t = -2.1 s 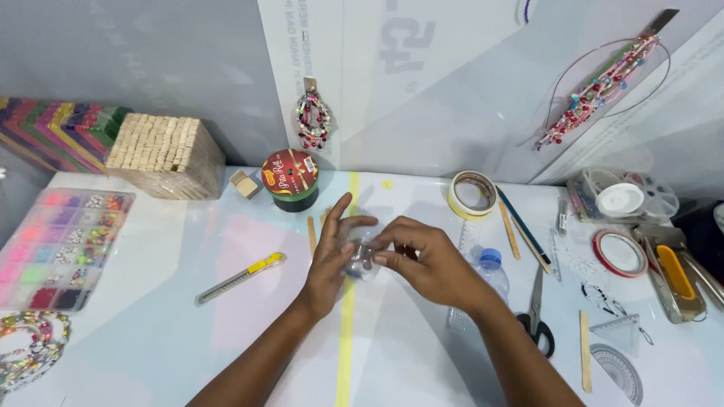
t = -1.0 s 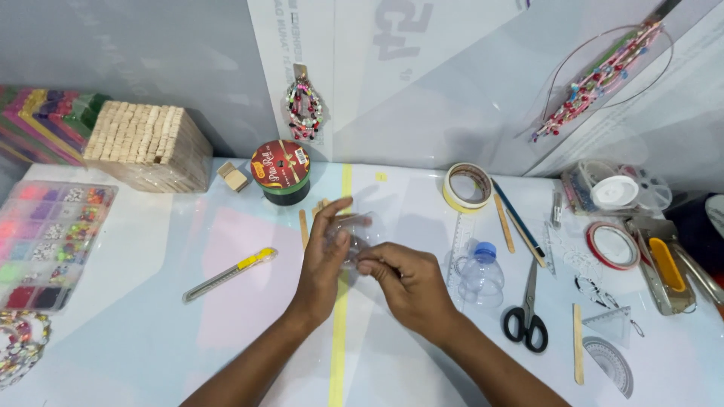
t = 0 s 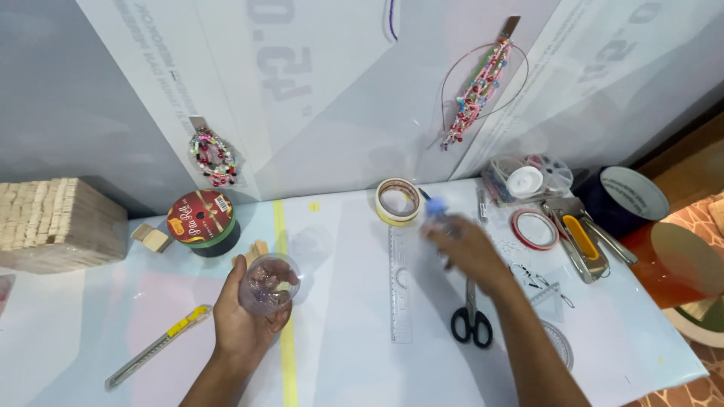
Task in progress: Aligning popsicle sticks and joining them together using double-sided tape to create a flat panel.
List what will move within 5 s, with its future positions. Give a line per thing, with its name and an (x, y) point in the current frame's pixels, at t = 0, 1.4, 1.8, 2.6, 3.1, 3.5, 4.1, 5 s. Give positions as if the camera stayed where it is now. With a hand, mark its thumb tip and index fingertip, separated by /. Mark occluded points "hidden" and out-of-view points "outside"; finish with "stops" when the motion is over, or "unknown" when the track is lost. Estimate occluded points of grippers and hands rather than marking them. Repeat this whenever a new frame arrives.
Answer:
clear plastic bottle bottom (cup): (269, 284) (259, 280) (277, 285) (315, 274) (301, 274) (306, 261) (350, 253) (331, 259)
clear bottle top with blue cap: (439, 224) (459, 185) stops
bunch of wooden popsicle sticks: (256, 251) (256, 251) (256, 251) (256, 251) (256, 251) (256, 251) (262, 276) (258, 268)
left hand: (240, 255)/(285, 271) (242, 278)/(256, 251) (239, 255)/(278, 256) (302, 283)/(306, 249) (277, 272)/(294, 254) (300, 289)/(285, 251) (252, 272)/(251, 255) (268, 270)/(266, 251)
right hand: (424, 229)/(431, 225) (288, 317)/(253, 275) (282, 331)/(275, 290) (320, 298)/(309, 285) (335, 267)/(324, 261) (370, 236)/(366, 240) (342, 280)/(366, 215) (379, 233)/(383, 247)

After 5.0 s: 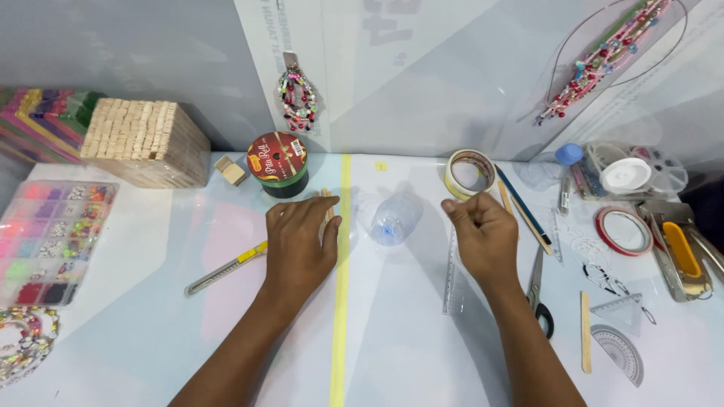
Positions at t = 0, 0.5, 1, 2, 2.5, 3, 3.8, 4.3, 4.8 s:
clear plastic bottle bottom (cup): (396, 218) (396, 218) (414, 222) (460, 193) (438, 211) stops
bunch of wooden popsicle sticks: (328, 215) (321, 223) (344, 230) (382, 248) (380, 250) (381, 249) (404, 255) stops
left hand: (335, 218)/(336, 200) (312, 231)/(304, 204) (335, 235)/(336, 208) (375, 262)/(367, 222) (362, 269)/(367, 232) (369, 270)/(375, 236) (391, 283)/(397, 252) stops
right hand: (452, 202)/(453, 217) (387, 244)/(408, 198) (407, 251)/(423, 193) (435, 210)/(470, 173) (428, 229)/(456, 178) (386, 282)/(379, 253) (407, 286)/(402, 262) (407, 289)/(401, 266) (409, 291)/(401, 268)

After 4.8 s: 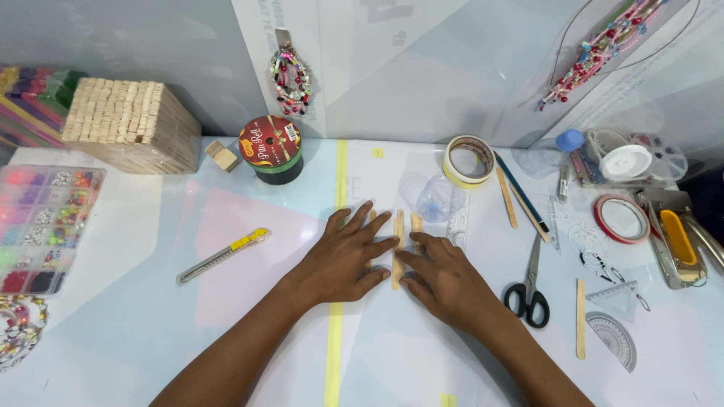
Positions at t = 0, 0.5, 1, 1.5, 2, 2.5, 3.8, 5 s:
left hand: (389, 272)/(399, 242) (366, 250)/(380, 218) (381, 266)/(393, 224) (391, 283)/(396, 238) (392, 282)/(398, 246) (396, 280)/(400, 231) (392, 277)/(397, 244) (395, 280)/(403, 252)
right hand: (406, 280)/(399, 257) (415, 281)/(407, 249) (428, 273)/(415, 240) (417, 280)/(409, 251) (411, 279)/(405, 249) (416, 285)/(409, 240) (418, 288)/(413, 246) (412, 287)/(407, 255)

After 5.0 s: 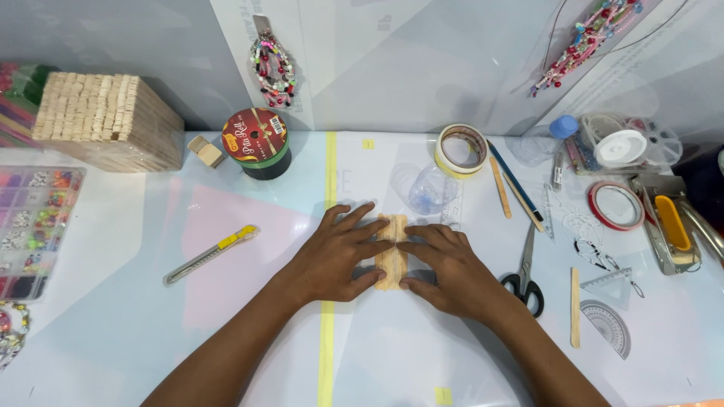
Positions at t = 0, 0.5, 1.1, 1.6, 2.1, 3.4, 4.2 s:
clear plastic bottle bottom (cup): (431, 190) (431, 190) (429, 208) (403, 234) (372, 239) (325, 202) (331, 204)
orange-tinted wooden popsicle stick: (500, 188) (500, 188) (500, 188) (500, 188) (500, 188) (518, 193) (420, 246)
left hand: (387, 275)/(394, 246) (380, 248)/(386, 226) (362, 235)/(373, 218) (356, 234)/(371, 217) (390, 278)/(383, 199) (343, 215)/(307, 159) (386, 260)/(388, 261)
right hand: (405, 282)/(399, 249) (425, 223)/(470, 177) (423, 236)/(440, 185) (400, 261)/(391, 212) (391, 209)/(389, 221) (519, 211)/(526, 209) (424, 266)/(427, 256)

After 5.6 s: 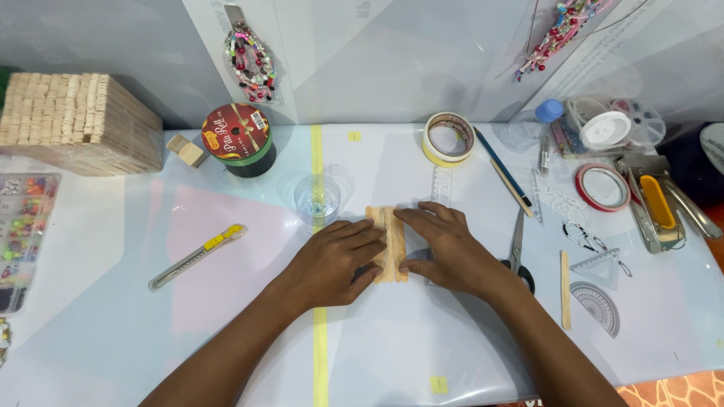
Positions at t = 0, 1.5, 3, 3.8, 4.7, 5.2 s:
bunch of wooden popsicle sticks: (385, 244) (385, 243) (395, 245) (388, 244) (393, 244) (399, 243)
pale wooden popsicle stick: (565, 289) (565, 289) (559, 297) (552, 277) (415, 241) (415, 241)
left hand: (379, 269)/(385, 248) (381, 269)/(388, 249) (387, 266)/(393, 244) (382, 266)/(391, 250) (381, 260)/(391, 248) (379, 250)/(390, 239)
right hand: (404, 268)/(395, 217) (404, 267)/(396, 217) (557, 263)/(566, 274) (555, 243)/(555, 250) (428, 210)/(429, 217) (602, 247)/(620, 245)

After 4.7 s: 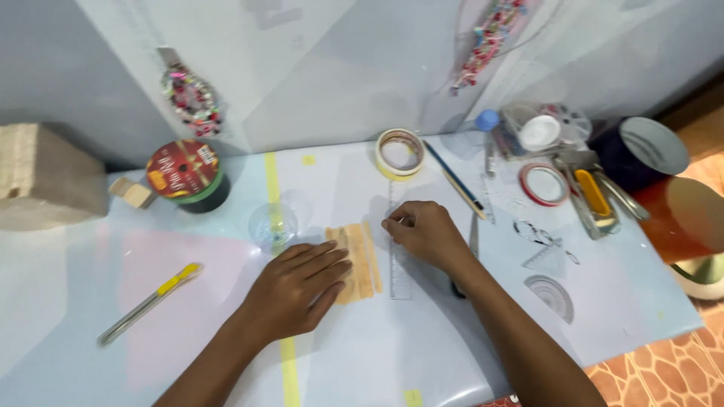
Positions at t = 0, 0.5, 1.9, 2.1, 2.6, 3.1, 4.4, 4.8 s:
clear plastic bottle bottom (cup): (274, 227) (274, 227) (268, 230) (269, 230) (275, 229) (292, 229) (283, 238) (288, 240)
clear plastic protractor: (551, 296) (551, 296) (506, 224) (500, 229) (497, 237) stops
left hand: (341, 281)/(349, 267) (338, 271)/(347, 259) (292, 248)/(222, 188) (290, 246)/(231, 188) (296, 245)/(238, 188) (306, 248)/(265, 192) (302, 259)/(258, 198) (300, 256)/(260, 198)
right hand: (386, 224)/(388, 232) (548, 241)/(565, 237) (510, 217)/(498, 204) (502, 227)/(498, 218) (554, 132)/(567, 111) (437, 184)/(436, 180) (385, 247)/(411, 237) (399, 254)/(419, 238)

